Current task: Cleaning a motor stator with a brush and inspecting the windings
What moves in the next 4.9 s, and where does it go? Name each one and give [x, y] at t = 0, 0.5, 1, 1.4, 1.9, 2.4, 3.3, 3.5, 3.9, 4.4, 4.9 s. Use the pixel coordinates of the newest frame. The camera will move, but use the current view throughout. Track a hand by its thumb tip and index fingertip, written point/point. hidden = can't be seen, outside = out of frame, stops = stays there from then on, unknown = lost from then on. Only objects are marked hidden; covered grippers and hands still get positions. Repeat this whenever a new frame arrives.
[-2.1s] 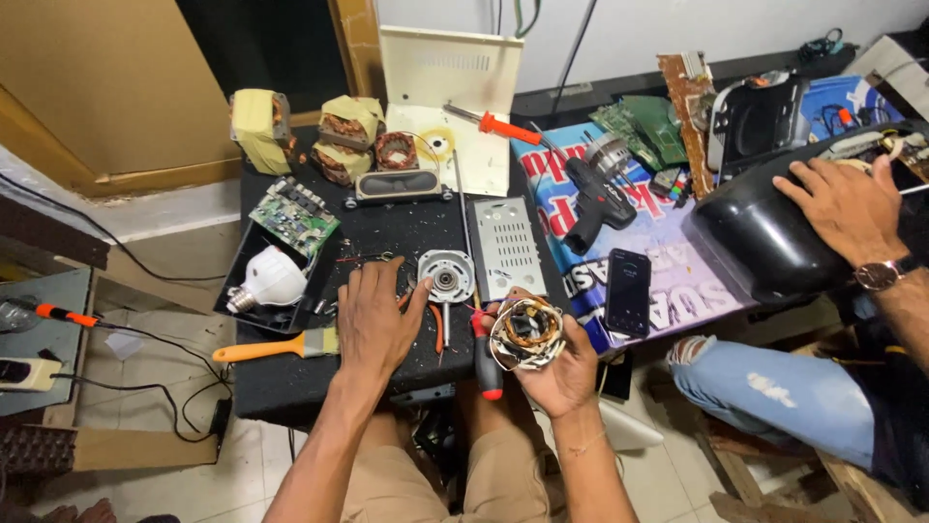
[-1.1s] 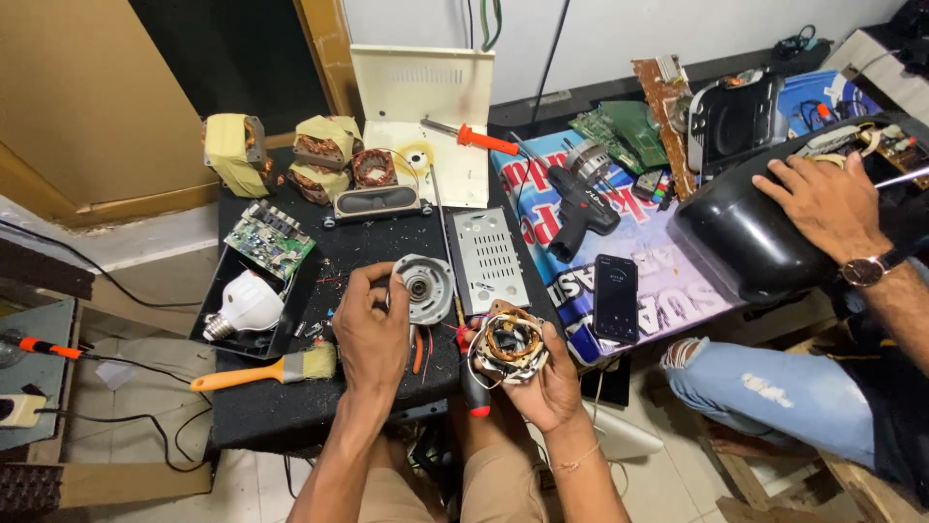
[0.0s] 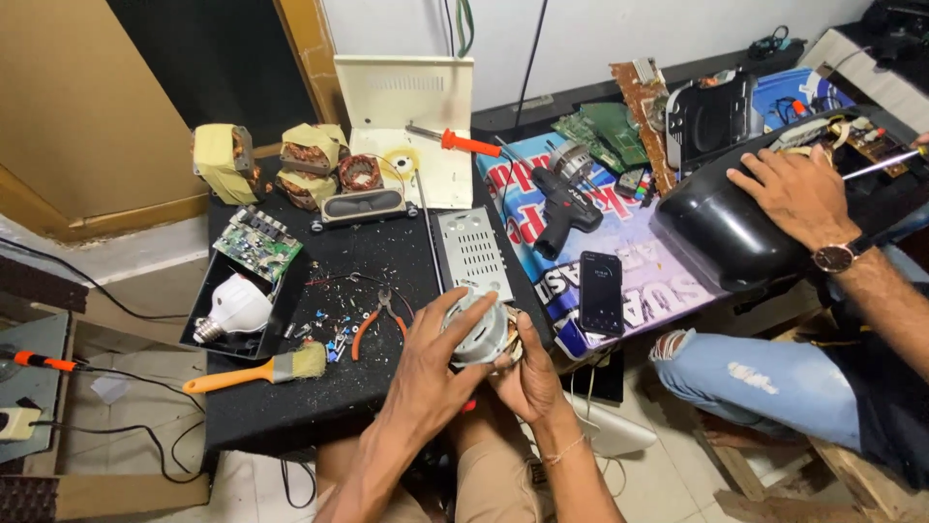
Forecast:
motor stator with copper windings and wires: [502, 340] [502, 337] [488, 325] [493, 331] [495, 329] [496, 328] [494, 322] [494, 322] [497, 323] [498, 327] [494, 337]
round silver motor end cover: [476, 327] [481, 330] [442, 301] [420, 305] [415, 302] stops
left hand: [501, 363]/[495, 294] [506, 367]/[487, 285] [464, 324]/[436, 274] [437, 326]/[407, 277] [438, 328]/[409, 282] [517, 365]/[499, 313] [493, 345]/[486, 336] [495, 347]/[486, 336] [498, 352]/[496, 338] [495, 354]/[502, 342] [468, 356]/[485, 356]
right hand: [522, 318]/[491, 307] [517, 313]/[489, 299] [509, 334]/[491, 291] [527, 303]/[487, 288] [525, 318]/[489, 285] [522, 320]/[491, 292] [543, 314]/[490, 290] [547, 315]/[496, 288] [557, 306]/[500, 294] [555, 302]/[494, 309] [522, 297]/[476, 310]

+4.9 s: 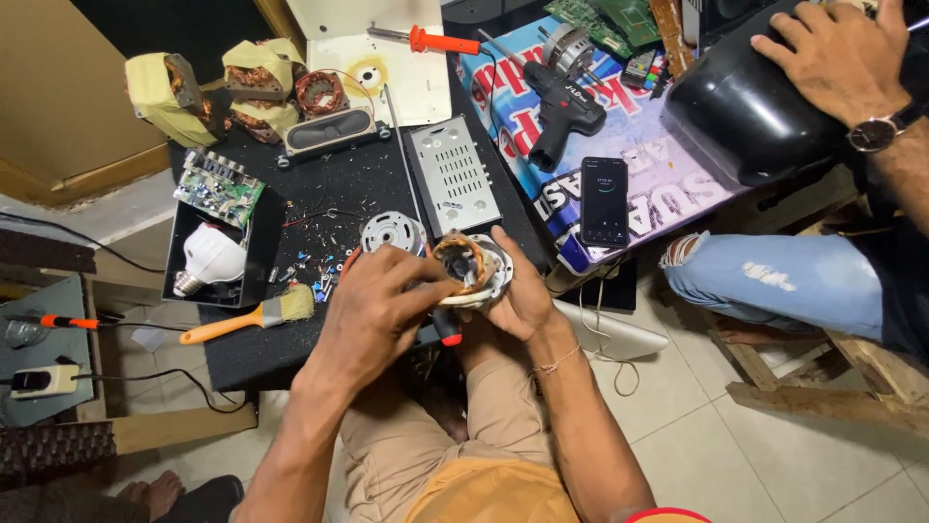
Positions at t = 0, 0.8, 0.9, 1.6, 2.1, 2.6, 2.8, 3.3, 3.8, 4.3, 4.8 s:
left hand: [438, 294]/[455, 291] [441, 289]/[457, 292] [443, 286]/[459, 286] [442, 292]/[459, 292] [442, 304]/[461, 293] [440, 304]/[461, 296] [438, 303]/[460, 295] [443, 300]/[463, 299] [447, 297]/[467, 297] [451, 311]/[462, 300] [484, 371]/[487, 353]

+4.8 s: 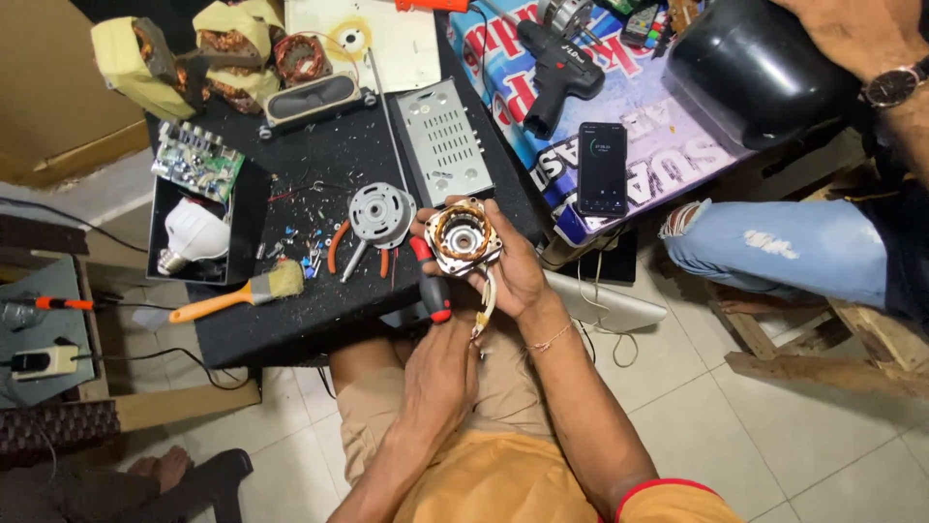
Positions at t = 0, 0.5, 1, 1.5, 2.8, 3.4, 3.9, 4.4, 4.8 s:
left hand: [476, 347]/[480, 329] [472, 371]/[453, 307] [438, 318]/[454, 298] [457, 323]/[468, 319] [457, 367]/[474, 357] [433, 367]/[442, 344] [395, 352]/[400, 343] [384, 346]/[388, 340] [365, 285]/[339, 250]

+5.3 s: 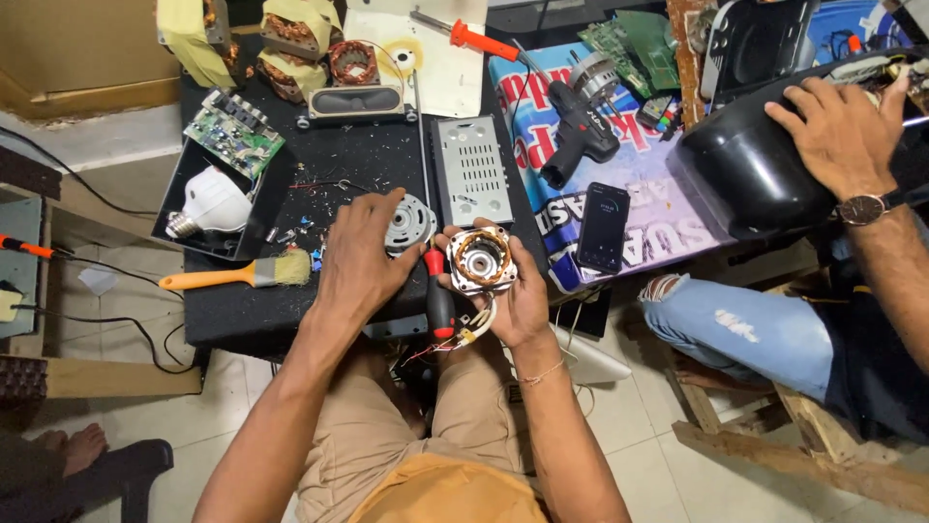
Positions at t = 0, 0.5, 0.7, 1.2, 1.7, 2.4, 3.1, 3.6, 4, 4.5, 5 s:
motor stator with copper windings and wires: [480, 260] [498, 264] [499, 269] [501, 273] [496, 273] stops
round silver motor end cover: [408, 225] [458, 252] [476, 260] [485, 268] stops
left hand: [417, 248]/[398, 192] [500, 277]/[456, 213] [515, 281]/[472, 224] [515, 302]/[484, 232] [520, 297]/[473, 239] [518, 301]/[477, 237] [453, 291]/[526, 250] [458, 286]/[486, 235] [460, 267]/[476, 241] [467, 290]/[481, 236] [485, 303]/[478, 237]
right hand: [516, 235]/[480, 215] [520, 249]/[488, 221] [525, 250]/[490, 222] [537, 247]/[494, 222] [533, 248]/[498, 222] [528, 246]/[494, 224] stops

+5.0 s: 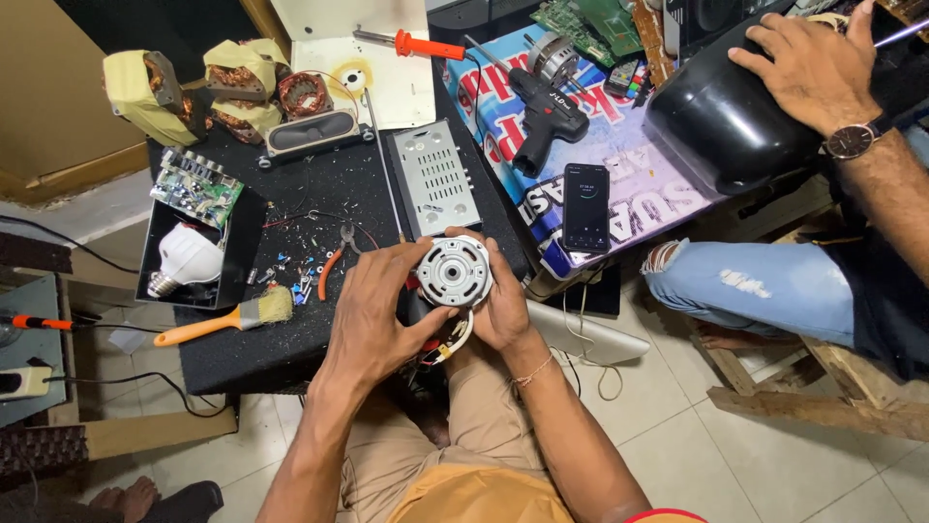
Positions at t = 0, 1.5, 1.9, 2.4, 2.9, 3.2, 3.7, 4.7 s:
round silver motor end cover: [453, 272] [454, 272] [452, 274] [461, 275] [459, 284] [451, 286] [415, 277] [422, 283]
left hand: [452, 309]/[432, 245] [470, 314]/[408, 237] [474, 315]/[382, 253] [486, 311]/[426, 245] [483, 318]/[432, 264] [478, 320]/[421, 267] [416, 298]/[396, 267] [440, 311]/[397, 272]

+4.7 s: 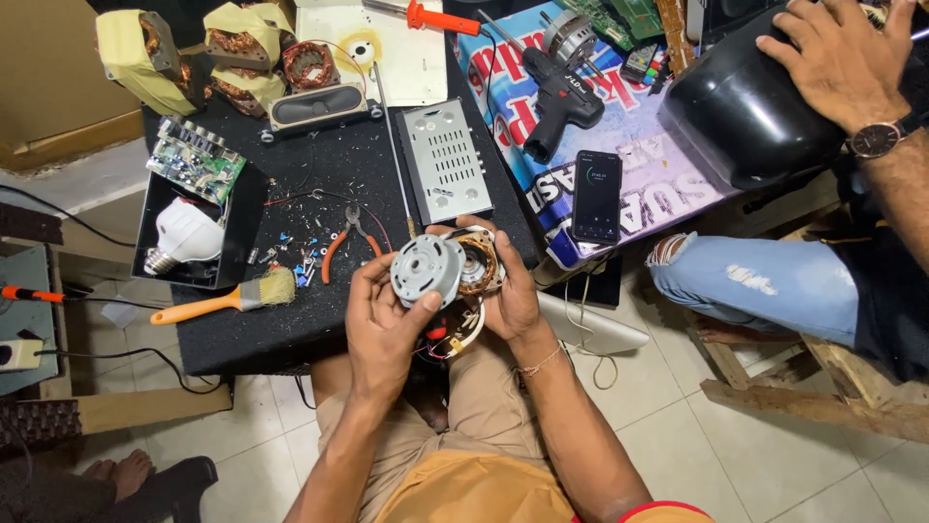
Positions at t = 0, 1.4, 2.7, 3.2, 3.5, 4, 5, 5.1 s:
round silver motor end cover: [427, 270] [393, 281] [439, 259] [459, 250] [461, 252] [459, 243] [470, 260] [470, 260]
left hand: [445, 299]/[401, 257] [374, 301]/[381, 267] [468, 292]/[408, 238] [485, 284]/[422, 237] [483, 288]/[426, 242] [489, 278]/[424, 239] [486, 299]/[432, 264] [486, 298]/[432, 264]

